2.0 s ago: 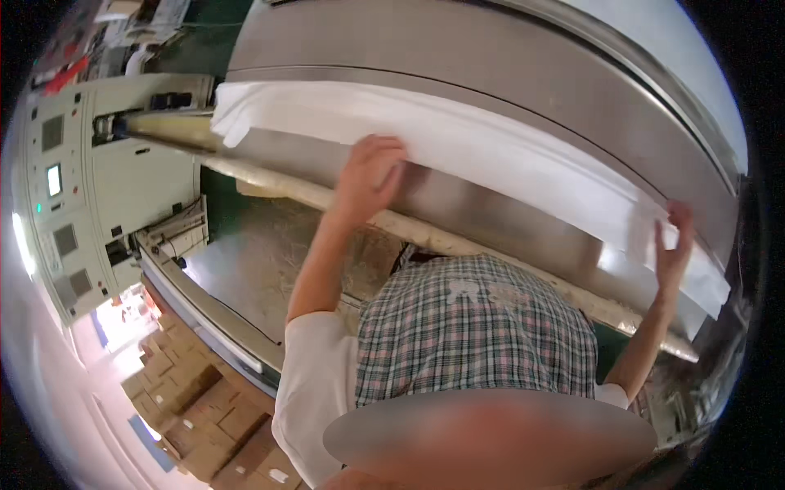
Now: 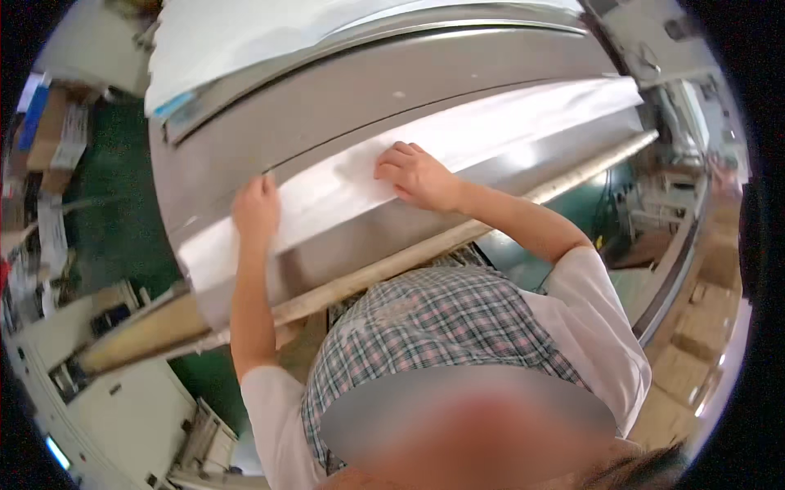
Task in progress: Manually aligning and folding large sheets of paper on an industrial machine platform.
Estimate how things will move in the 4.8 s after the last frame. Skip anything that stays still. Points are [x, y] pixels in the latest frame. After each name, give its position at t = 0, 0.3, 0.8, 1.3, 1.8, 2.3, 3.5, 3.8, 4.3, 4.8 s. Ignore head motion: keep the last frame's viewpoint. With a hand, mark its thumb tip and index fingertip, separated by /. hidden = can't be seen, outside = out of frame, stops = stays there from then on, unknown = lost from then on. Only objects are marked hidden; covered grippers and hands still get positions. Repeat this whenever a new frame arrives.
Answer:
bundle of white paper sheets: [411, 159] [411, 174] [460, 144] [488, 137] [406, 202] [345, 210] [231, 276] [62, 307] stops
left hand: [275, 178]/[269, 187] [216, 251]/[214, 257] [284, 200]/[270, 199] [320, 180]/[303, 186] [314, 236]/[283, 223] [326, 222]/[289, 222] [270, 279]/[251, 270] [210, 223]/[198, 213] [177, 85]/[181, 87] [162, 106]/[170, 95]
right hand: [405, 187]/[389, 176] [519, 137]/[513, 121] [612, 108]/[607, 106] [605, 83]/[603, 78] [575, 127]/[565, 117] [501, 149]/[467, 129] [359, 219]/[338, 213] [399, 102]/[402, 102] [408, 105]/[414, 106] [409, 101]/[415, 102]

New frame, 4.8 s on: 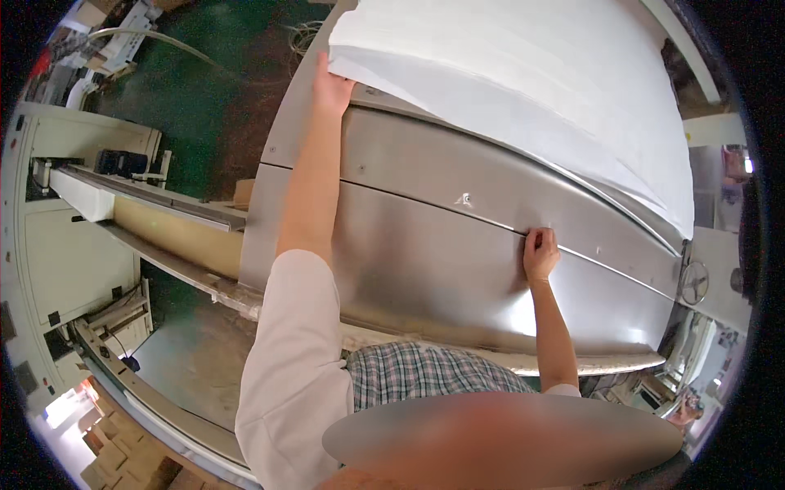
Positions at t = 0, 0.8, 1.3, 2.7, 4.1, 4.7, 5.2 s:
bundle of white paper sheets: [521, 113] [507, 100] [496, 101] [539, 130] [641, 201] [584, 267] [568, 285]
left hand: [329, 52]/[342, 46] [340, 7]/[349, 10] [339, 21]/[344, 23] [438, 104]/[442, 53] [435, 70]/[443, 42] [401, 204]/[412, 182] [360, 230]/[370, 202]
right hand: [535, 230]/[537, 234] [538, 240]/[539, 242] [536, 237]/[537, 240] [556, 111]/[564, 104] [690, 257]/[699, 246] [659, 316]/[665, 307] [649, 321]/[653, 308]

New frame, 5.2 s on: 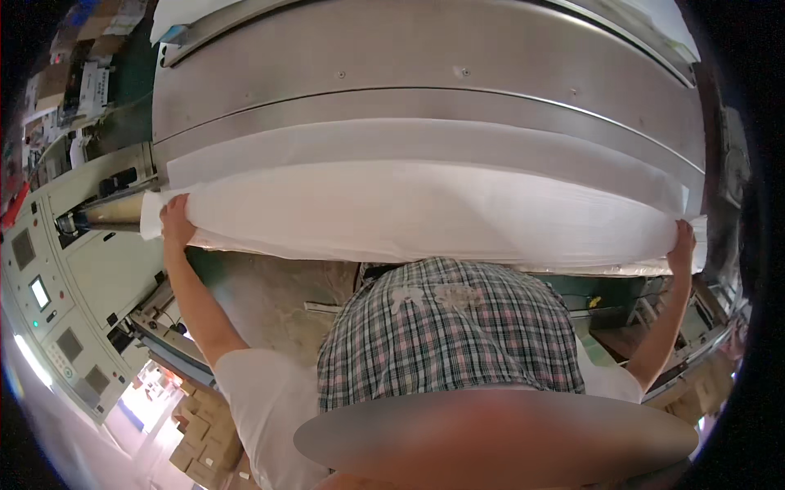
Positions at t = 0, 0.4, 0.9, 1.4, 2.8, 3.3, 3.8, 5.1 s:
bundle of white paper sheets: [423, 202] [419, 173] [425, 160] [388, 130] [414, 149] [452, 146] [451, 144] [197, 198]
left hand: [186, 215]/[185, 191] [195, 163]/[205, 155] [402, 212]/[409, 198] [239, 173]/[229, 157] [189, 174]/[184, 168] [227, 159]/[219, 152] [250, 145]/[240, 142] [261, 224]/[246, 210]
right hand: [673, 240]/[677, 218] [682, 209]/[669, 187] [622, 176]/[627, 148] [448, 182]/[435, 158] [596, 171]/[600, 148] [672, 199]/[675, 191] [663, 147]/[665, 141] [290, 190]/[293, 171]

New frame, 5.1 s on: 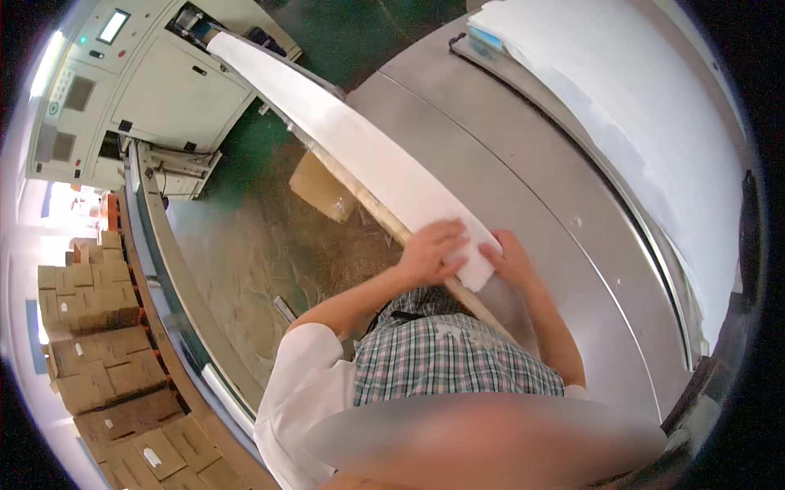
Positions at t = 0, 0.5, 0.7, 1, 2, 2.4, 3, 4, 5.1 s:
bundle of white paper sheets: [356, 149] outside outside outside outside outside outside hidden hidden
bundle of white paper sheets: hidden hidden hidden [587, 102] [579, 110] [571, 118] [588, 125] [638, 197] [653, 203]
left hand: [458, 255]/[465, 236] [437, 101]/[440, 95] [466, 41]/[458, 41] [475, 32]/[469, 38] [480, 9]/[484, 11] [485, 16]/[484, 21] [548, 97]/[562, 72] [504, 75]/[521, 52] [470, 28]/[477, 9]
right hand: [484, 249]/[490, 236] [576, 219]/[579, 222] [575, 225]/[577, 227] [575, 224]/[577, 226] [576, 229]/[578, 232] [577, 230]/[579, 232] [577, 215]/[578, 218] [670, 255]/[684, 234] [707, 357]/[718, 348]

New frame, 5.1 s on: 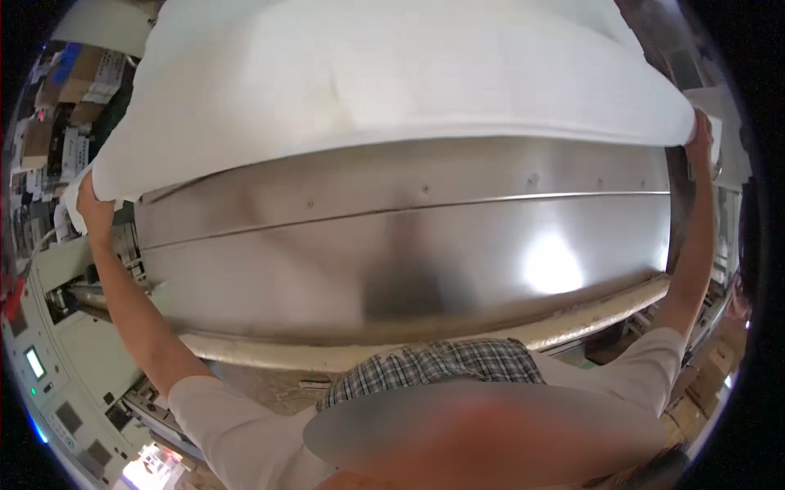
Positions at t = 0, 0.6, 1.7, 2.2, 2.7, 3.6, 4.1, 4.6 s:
bundle of white paper sheets: [392, 86] [413, 310] [379, 245] [329, 292] [284, 252] [223, 276] [269, 269] [326, 276]
left hand: [108, 187]/[93, 169] [183, 311]/[171, 295] [204, 236]/[207, 222] [267, 268]/[260, 254] [149, 255]/[141, 249] [149, 280]/[145, 274] [189, 224]/[189, 228] [152, 279]/[149, 277]
right hand: [687, 123]/[694, 105] [637, 250]/[640, 232] [633, 165]/[630, 153] [456, 252]/[442, 232] [343, 260]/[327, 251] [256, 274]/[247, 272] [277, 275]/[265, 268] [534, 216]/[533, 197]

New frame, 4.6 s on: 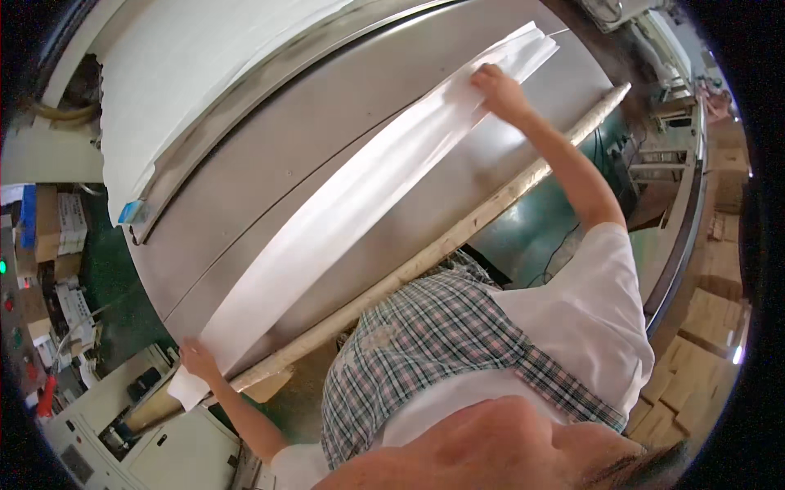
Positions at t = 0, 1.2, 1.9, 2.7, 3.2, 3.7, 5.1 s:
bundle of white paper sheets: [356, 202] [336, 242] [278, 347] [200, 473] [200, 473] [200, 473] hidden
left hand: [195, 337]/[193, 339] [254, 295]/[235, 295] [302, 298]/[279, 298] [297, 306]/[282, 306] [296, 310]/[287, 311] [297, 313]/[293, 316] [134, 206]/[145, 203]
right hand: [487, 95]/[477, 82] [505, 63]/[497, 57] [380, 223]/[367, 213] unknown

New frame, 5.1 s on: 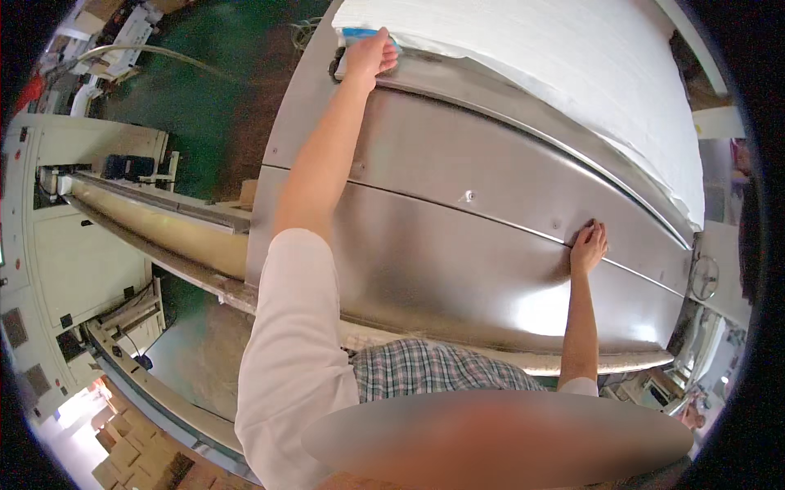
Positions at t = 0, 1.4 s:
left hand: [385, 31]/[390, 42] [344, 31]/[342, 37]

